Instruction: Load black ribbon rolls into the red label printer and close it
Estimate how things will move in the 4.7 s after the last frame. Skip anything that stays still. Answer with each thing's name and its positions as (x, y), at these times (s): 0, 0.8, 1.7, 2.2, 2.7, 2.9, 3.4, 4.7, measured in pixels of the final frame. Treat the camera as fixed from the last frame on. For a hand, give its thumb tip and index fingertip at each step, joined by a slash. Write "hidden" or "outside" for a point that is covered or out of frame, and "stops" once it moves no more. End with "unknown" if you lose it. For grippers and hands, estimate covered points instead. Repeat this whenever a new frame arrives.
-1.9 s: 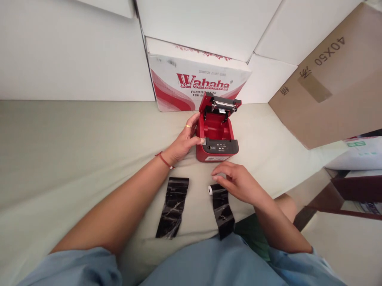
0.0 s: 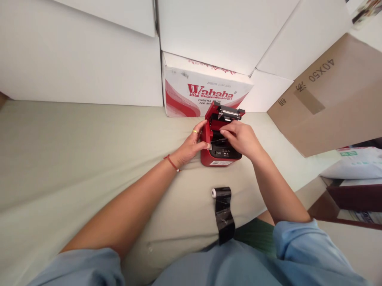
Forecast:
black ribbon roll: (218, 138) (222, 142) (222, 141) (223, 150) (223, 150) (223, 150) (223, 150) (240, 150)
left hand: (209, 146)/(208, 120) (210, 146)/(207, 121) (218, 155)/(228, 154) (218, 154)/(227, 148) (212, 146)/(212, 123) (211, 146)/(203, 116) (211, 147)/(205, 116) (210, 145)/(207, 119)
right hand: (221, 132)/(215, 133) (227, 158)/(217, 156) (241, 106)/(235, 104) (228, 149)/(225, 142) (227, 153)/(224, 142) (230, 154)/(225, 141) (231, 165)/(224, 156) (239, 155)/(235, 150)

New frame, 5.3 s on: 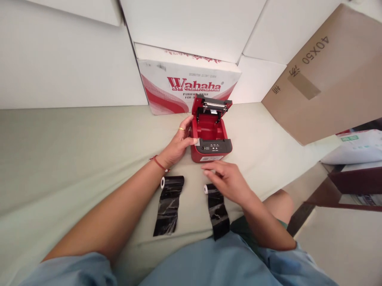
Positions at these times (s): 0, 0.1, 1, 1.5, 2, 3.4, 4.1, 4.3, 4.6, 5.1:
black ribbon roll: (217, 202) (217, 202) (220, 138) (209, 132) (206, 135) (213, 135) (212, 143) stops
left hand: (198, 141)/(195, 116) (198, 141)/(195, 116) (199, 141)/(196, 116) (199, 141)/(196, 116) (199, 141)/(196, 115) (207, 150)/(216, 153) (204, 143)/(214, 125) (196, 135)/(203, 121) (198, 140)/(198, 118) (198, 143)/(190, 110)
right hand: (203, 174)/(197, 172) (214, 176)/(208, 176) (226, 136)/(220, 129) (211, 129)/(209, 126) (211, 137)/(205, 134) (231, 96)/(220, 96) (217, 145)/(214, 136) (213, 147)/(215, 137) (218, 146)/(215, 136) (223, 161)/(216, 151)

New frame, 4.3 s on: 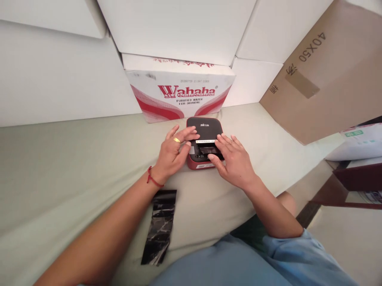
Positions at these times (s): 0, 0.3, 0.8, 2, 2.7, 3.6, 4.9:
black ribbon roll: (163, 211) (163, 211) (163, 211) (163, 211) (163, 211) (213, 142) (200, 145)
black ribbon roll: (207, 150) (207, 150) (207, 150) (208, 138) (213, 208) (209, 205) (209, 205)
left hand: (190, 143)/(197, 127) (193, 148)/(192, 125) (193, 150)/(184, 116) (194, 149)/(189, 119) (193, 148)/(189, 119) (194, 148)/(187, 118) (194, 148)/(189, 121)
right hand: (209, 154)/(211, 143) (214, 152)/(211, 142) (220, 168)/(212, 158) (212, 140)/(212, 134) (194, 189)/(190, 187) (213, 137)/(209, 130) (216, 169)/(207, 156)

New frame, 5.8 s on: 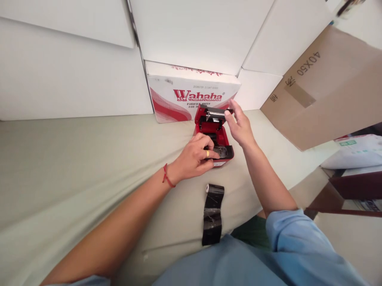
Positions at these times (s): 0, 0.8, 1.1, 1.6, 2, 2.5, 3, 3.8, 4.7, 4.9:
black ribbon roll: (215, 145) (216, 148) (216, 148) (216, 148) (216, 148) (216, 148) (208, 142) (214, 141) (206, 209) (182, 209)
left hand: (211, 157)/(220, 158) (205, 144)/(209, 125) (203, 148)/(205, 125) (203, 149)/(197, 120) (199, 147)/(188, 120) (198, 142)/(191, 122) (197, 138)/(194, 125) (202, 143)/(196, 124) stops
right hand: (226, 112)/(225, 101) (219, 155)/(217, 141) (217, 156)/(217, 142) (228, 164)/(219, 157) (230, 162)/(220, 158) (225, 132)/(225, 146) (213, 141)/(213, 137) (215, 139)/(217, 136) (209, 206)/(200, 203) (185, 199)/(180, 189)

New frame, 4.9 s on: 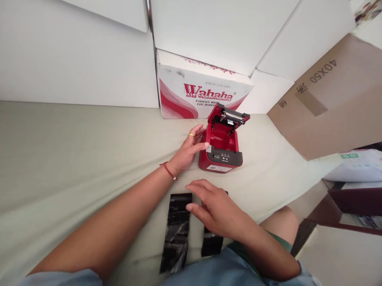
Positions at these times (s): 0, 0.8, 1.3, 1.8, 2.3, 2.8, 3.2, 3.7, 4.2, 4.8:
black ribbon roll: (211, 238) (214, 212) (228, 145) (219, 143) (219, 146) (224, 145) (227, 148) (224, 154) stops
left hand: (208, 144)/(204, 124) (209, 143)/(207, 129) (209, 143)/(208, 129) (209, 144)/(208, 129) (209, 144)/(208, 129) (218, 157)/(227, 158) (217, 158)/(224, 162) (218, 164)/(222, 162) (208, 146)/(216, 133) (207, 149)/(202, 119)
right hand: (187, 204)/(181, 191) (219, 207)/(214, 200) (230, 139)/(227, 132) (222, 140)/(219, 134) (225, 174)/(222, 152) (222, 177)/(220, 155) (245, 118)/(249, 106) (230, 148)/(225, 137) (223, 160)/(223, 142) (232, 174)/(223, 162)

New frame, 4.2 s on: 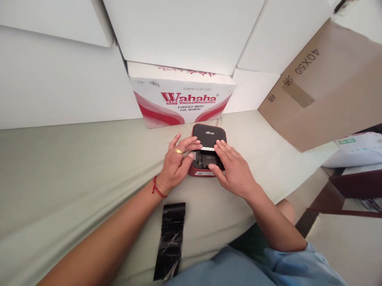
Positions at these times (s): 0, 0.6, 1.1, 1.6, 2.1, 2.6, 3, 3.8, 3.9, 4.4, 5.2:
black ribbon roll: (173, 224) (173, 224) (173, 224) (173, 224) (173, 224) (173, 224) (173, 224) (175, 228) (184, 222) (210, 144) (205, 153)
black ribbon roll: (208, 160) (208, 160) (208, 160) (209, 149) (210, 147) (209, 145) (251, 199) (215, 213) stops
left hand: (192, 154)/(199, 140) (193, 156)/(186, 125) (195, 156)/(191, 129) (195, 157)/(195, 132) stops
right hand: (210, 165)/(210, 146) (219, 179)/(209, 168) (223, 159)/(215, 159) (213, 147)/(211, 142) (214, 145)/(213, 138) (213, 143)/(210, 137) (251, 195)/(237, 182) (176, 223)/(176, 214) (189, 215)/(182, 206) (213, 141)/(210, 135) (209, 170)/(201, 160)

